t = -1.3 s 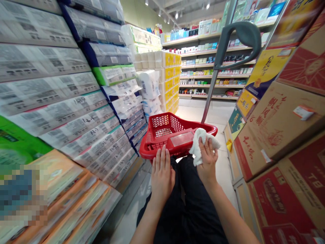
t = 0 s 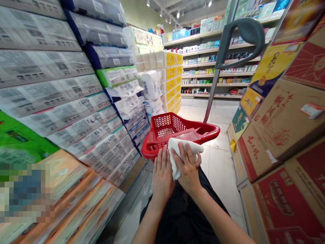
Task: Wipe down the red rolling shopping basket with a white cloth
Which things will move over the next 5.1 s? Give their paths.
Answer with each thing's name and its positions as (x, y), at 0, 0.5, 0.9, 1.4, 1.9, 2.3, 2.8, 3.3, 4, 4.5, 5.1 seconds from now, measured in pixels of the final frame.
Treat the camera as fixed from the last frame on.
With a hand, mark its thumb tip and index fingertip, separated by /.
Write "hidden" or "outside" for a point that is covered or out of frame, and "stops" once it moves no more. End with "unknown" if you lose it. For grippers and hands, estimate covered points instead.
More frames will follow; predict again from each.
white cloth: (181, 150) (207, 142) (180, 152) (203, 143) (188, 151) (199, 145) (189, 150) (186, 150) (199, 145) (202, 145) (188, 151)
right hand: (174, 163)/(171, 150) (204, 155)/(207, 139) (174, 166)/(172, 151) (201, 156)/(205, 141) (186, 163)/(184, 150) (195, 158)/(199, 141) (188, 162)/(186, 148) (179, 165)/(179, 149) (195, 159)/(197, 143) (201, 157)/(201, 141) (187, 164)/(183, 149)

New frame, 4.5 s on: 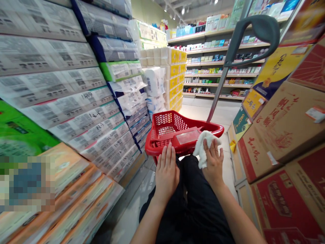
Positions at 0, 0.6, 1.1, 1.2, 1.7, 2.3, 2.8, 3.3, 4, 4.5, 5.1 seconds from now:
white cloth: (206, 144) (192, 149) (191, 148) (184, 150) (209, 142) (204, 144) (183, 150) (210, 140) (209, 142) (184, 151) (192, 146)
right hand: (204, 156)/(205, 140) (190, 162)/(187, 148) (186, 163)/(186, 146) (179, 165)/(178, 149) (205, 154)/(209, 139) (202, 156)/(202, 141) (177, 165)/(175, 149) (207, 153)/(209, 136) (208, 156)/(208, 139) (178, 165)/(176, 150) (187, 161)/(184, 145)

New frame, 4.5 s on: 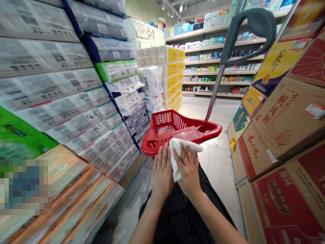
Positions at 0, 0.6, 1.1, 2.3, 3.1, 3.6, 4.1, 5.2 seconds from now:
white cloth: (181, 150) (189, 146) (208, 138) (199, 142) (177, 144) (202, 140) (175, 146) (200, 137)
red rolling shopping basket: (176, 131) (176, 131) (177, 132) (172, 134) (171, 134) stops
left hand: (172, 164)/(171, 148) (171, 164)/(170, 148) (173, 164)/(171, 147) (161, 165)/(159, 148) (161, 164)/(158, 146) (161, 164)/(159, 146) (162, 164)/(158, 147) (163, 164)/(161, 146)
right hand: (176, 165)/(172, 149) (184, 161)/(181, 144) (208, 146)/(201, 133) (200, 154)/(192, 137) (168, 155)/(162, 143) (200, 149)/(192, 136) (169, 156)/(161, 144) (198, 145)/(190, 133)

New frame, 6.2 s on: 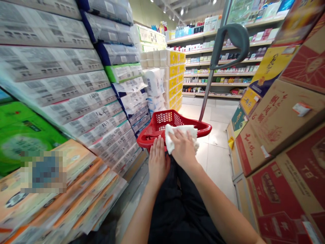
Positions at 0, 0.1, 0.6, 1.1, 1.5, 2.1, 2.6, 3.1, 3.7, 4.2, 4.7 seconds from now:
white cloth: (180, 136) (174, 138) (200, 132) (185, 136) (187, 134) (202, 133) (178, 138) (187, 135) (202, 131) (178, 136) (190, 133)
right hand: (174, 142)/(169, 132) (166, 144)/(162, 135) (195, 138)/(189, 128) (182, 142)/(175, 133) (180, 141)/(175, 132) (200, 137)/(193, 129) (175, 144)/(168, 135) (178, 141)/(174, 132) (199, 137)/(193, 129) (175, 143)/(167, 135) (180, 138)/(176, 130)

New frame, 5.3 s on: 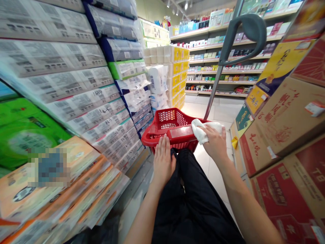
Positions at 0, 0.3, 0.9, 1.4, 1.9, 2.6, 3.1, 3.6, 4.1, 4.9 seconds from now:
white cloth: (206, 130) (180, 135) (205, 131) (197, 132) (180, 136) (184, 135) (206, 131) (178, 137) (206, 131) (208, 130)
right hand: (203, 136)/(197, 127) (172, 142)/(168, 133) (197, 137)/(192, 127) (196, 138)/(190, 129) (172, 143)/(166, 134) (177, 143)/(173, 132) (203, 137)/(197, 127) (169, 145)/(164, 135) (201, 136)/(196, 127) (203, 136)/(198, 127)

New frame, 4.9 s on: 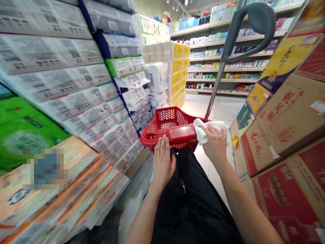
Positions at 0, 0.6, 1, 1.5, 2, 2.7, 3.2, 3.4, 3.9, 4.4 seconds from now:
white cloth: (209, 130) (195, 131) (182, 136) (204, 134) (179, 141) (206, 144) (219, 144) (216, 143) (206, 146) (207, 145)
left hand: (171, 154)/(168, 137) (171, 154)/(168, 138) (173, 154)/(167, 138) (168, 154)/(164, 138) (161, 154)/(156, 139) (183, 156)/(185, 137) (182, 156)/(185, 137) (183, 156)/(186, 137) (183, 157)/(185, 139) (184, 156)/(185, 140)
right hand: (205, 136)/(199, 127) (194, 138)/(187, 129) (174, 144)/(169, 133) (201, 140)/(195, 130) (173, 151)/(166, 140) (199, 154)/(195, 140) (220, 149)/(221, 133) (214, 151)/(216, 136) (202, 156)/(198, 144) (200, 156)/(198, 143)

